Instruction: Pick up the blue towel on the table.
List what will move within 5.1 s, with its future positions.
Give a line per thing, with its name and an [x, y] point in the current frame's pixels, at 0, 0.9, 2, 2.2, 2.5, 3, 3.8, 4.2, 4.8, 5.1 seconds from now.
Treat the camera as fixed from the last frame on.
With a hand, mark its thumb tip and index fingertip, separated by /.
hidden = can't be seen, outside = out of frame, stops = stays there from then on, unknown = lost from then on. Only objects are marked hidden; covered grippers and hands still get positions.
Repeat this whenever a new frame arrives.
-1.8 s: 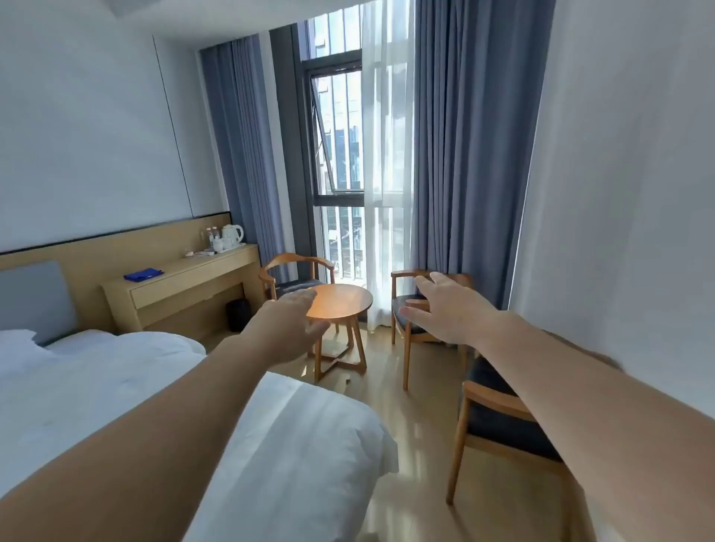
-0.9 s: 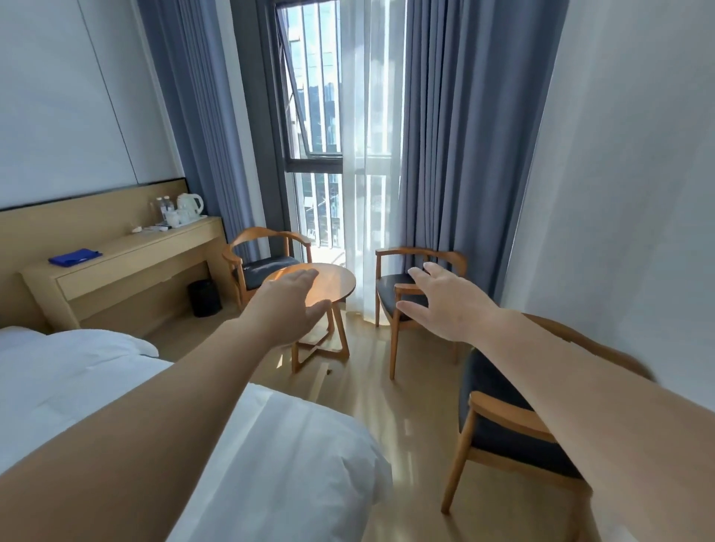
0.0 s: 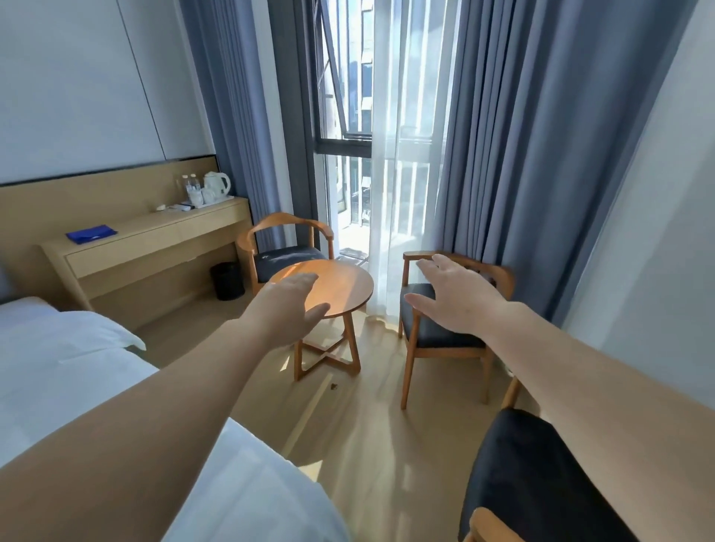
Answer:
left hand: [331, 304]/[318, 267] [287, 262]/[276, 246] [233, 251]/[217, 247] [212, 250]/[196, 247] [174, 241]/[160, 238] [150, 233]/[137, 229] [120, 214]/[109, 211] [94, 215]/[84, 212] [85, 217]/[76, 215] [85, 222]/[77, 220]
right hand: [405, 293]/[416, 256] [323, 252]/[327, 233] [256, 240]/[252, 231] [237, 239]/[232, 229] [202, 232]/[199, 223] [178, 223]/[177, 216] [145, 209]/[142, 204] [119, 209]/[118, 203] [106, 214]/[106, 209] [106, 219]/[104, 216]

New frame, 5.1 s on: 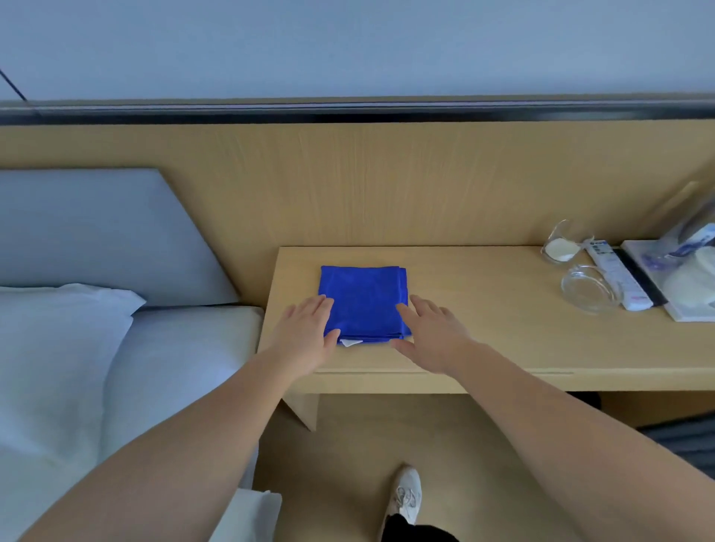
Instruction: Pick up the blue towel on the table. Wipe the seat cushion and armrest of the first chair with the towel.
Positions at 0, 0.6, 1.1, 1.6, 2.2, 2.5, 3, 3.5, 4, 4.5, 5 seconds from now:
blue towel: [364, 302] [364, 302] [364, 306] [384, 286] [463, 266] [571, 372] outside hidden outside outside outside
left hand: [338, 326]/[330, 293] [326, 305]/[323, 279] [349, 296]/[344, 265] [373, 266]/[364, 261] [476, 234]/[492, 223] [544, 312]/[580, 290] outside unknown
right hand: [392, 337]/[399, 299] [362, 340]/[362, 298] [392, 318]/[373, 300] [408, 320]/[399, 297] [488, 291]/[543, 218] [623, 401]/[658, 371] outside unknown

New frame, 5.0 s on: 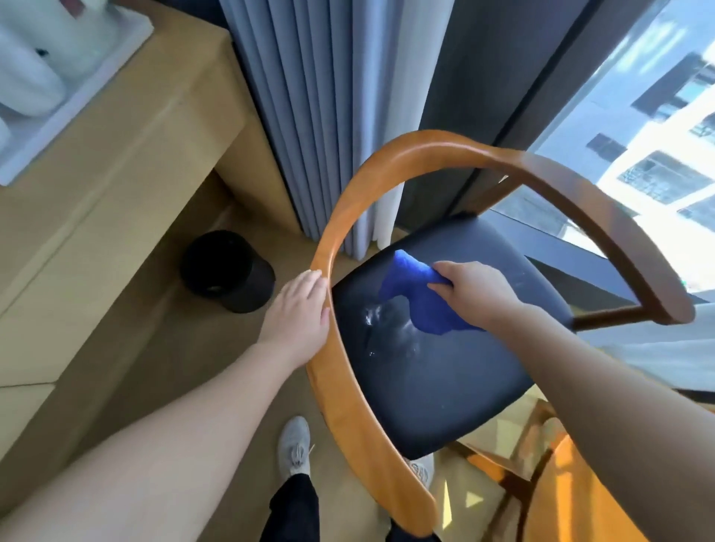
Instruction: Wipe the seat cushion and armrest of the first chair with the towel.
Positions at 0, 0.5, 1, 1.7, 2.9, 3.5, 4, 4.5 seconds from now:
blue towel: [427, 296] [399, 289] [397, 296] [380, 280] [374, 337] [381, 283] [389, 353] [414, 405]
left hand: [327, 304]/[323, 273] [329, 304]/[325, 273] [331, 304]/[326, 273] [331, 302]/[326, 273] [327, 301]/[325, 272] [323, 301]/[321, 273] [330, 302]/[324, 272] [348, 315]/[354, 287]
right hand: [435, 280]/[440, 283] [395, 314]/[392, 309] [374, 336]/[378, 294] [355, 294]/[359, 279] [372, 372]/[358, 357] [363, 303]/[362, 284] [380, 384]/[370, 363] [412, 433]/[393, 416]

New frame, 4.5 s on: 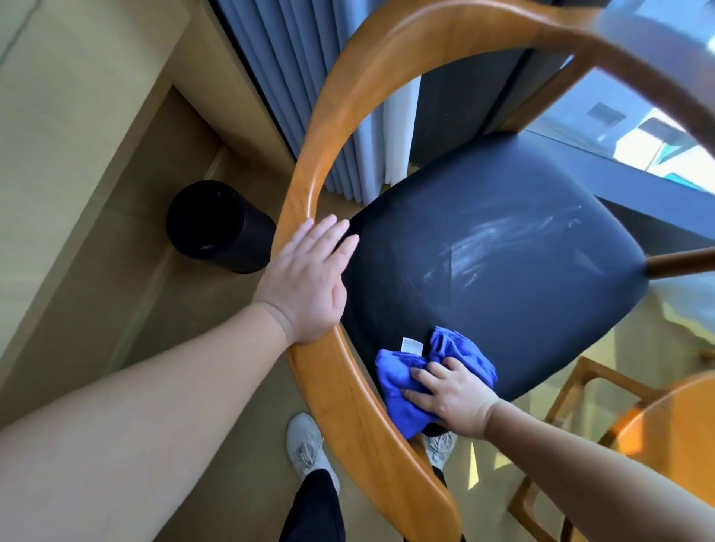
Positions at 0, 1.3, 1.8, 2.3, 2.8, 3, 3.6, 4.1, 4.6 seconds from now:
blue towel: [433, 377] [452, 230] [423, 259] [482, 174] [422, 192] [390, 214] [476, 166] [515, 181] [482, 288]
left hand: [338, 273]/[347, 235] [349, 270]/[352, 221] [332, 250]/[308, 192] [337, 257]/[341, 238] [337, 259]/[341, 247] [336, 254]/[341, 251] [337, 251]/[341, 252] [335, 258]/[340, 253] [353, 270]/[360, 247]
right hand: [431, 410]/[408, 390] [435, 248]/[437, 222] [420, 278]/[401, 261] [469, 191]/[465, 167] [409, 208]/[405, 191] [373, 230]/[364, 208] [461, 183]/[459, 161] [501, 197]/[503, 177] [466, 312]/[462, 283]

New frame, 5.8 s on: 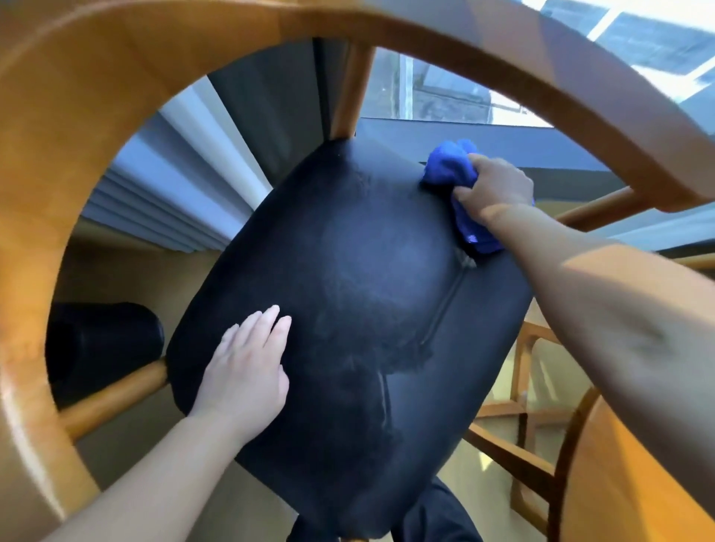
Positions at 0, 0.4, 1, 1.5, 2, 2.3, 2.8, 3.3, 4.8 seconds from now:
blue towel: [468, 192] [463, 259] [532, 237] [519, 244] [432, 438] [441, 391] [424, 329] [407, 441] hidden
left hand: [274, 370]/[281, 322] [323, 341]/[334, 291] [326, 336]/[345, 285] [332, 339]/[354, 290] [321, 338]/[352, 286] [278, 402]/[310, 358] outside outside unknown
right hand: [461, 188]/[468, 177] [441, 289]/[443, 257] [512, 261]/[517, 222] [502, 263]/[511, 222] [404, 491]/[405, 431] [440, 434]/[440, 381] [400, 361]/[391, 322] [390, 489]/[373, 447] unknown

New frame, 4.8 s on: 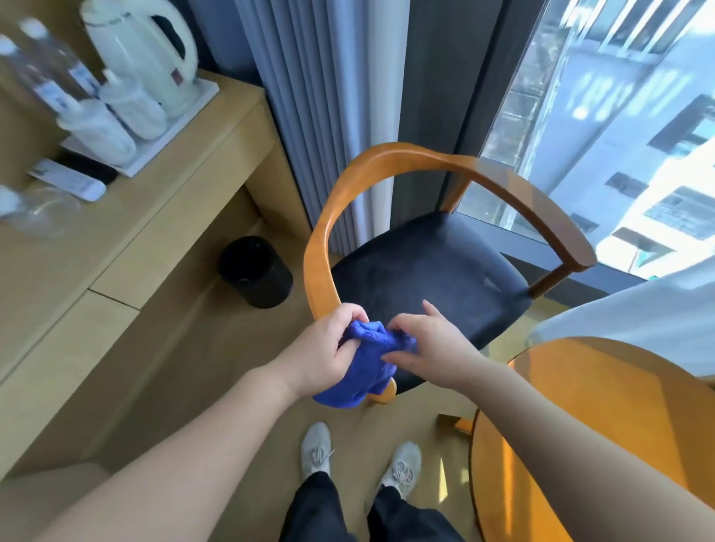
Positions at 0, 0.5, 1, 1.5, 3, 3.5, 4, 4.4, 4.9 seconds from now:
blue towel: [362, 361] [370, 370] [368, 371] [349, 351] [317, 251] [320, 233] [324, 236] [334, 216] [347, 188]
left hand: [358, 337]/[367, 327] [356, 324]/[357, 311] [297, 351]/[305, 340] [281, 335]/[291, 325] [257, 284]/[262, 274] [264, 272]/[269, 263] [282, 268]/[288, 259] [286, 258]/[292, 248] [302, 234]/[305, 226]
right hand: [382, 353]/[384, 332] [392, 343]/[396, 329] [338, 375]/[376, 336] [322, 339]/[361, 315] [293, 263]/[298, 257] [298, 233]/[301, 213] [337, 261]/[295, 247] [334, 242]/[307, 226] [344, 215]/[322, 195]

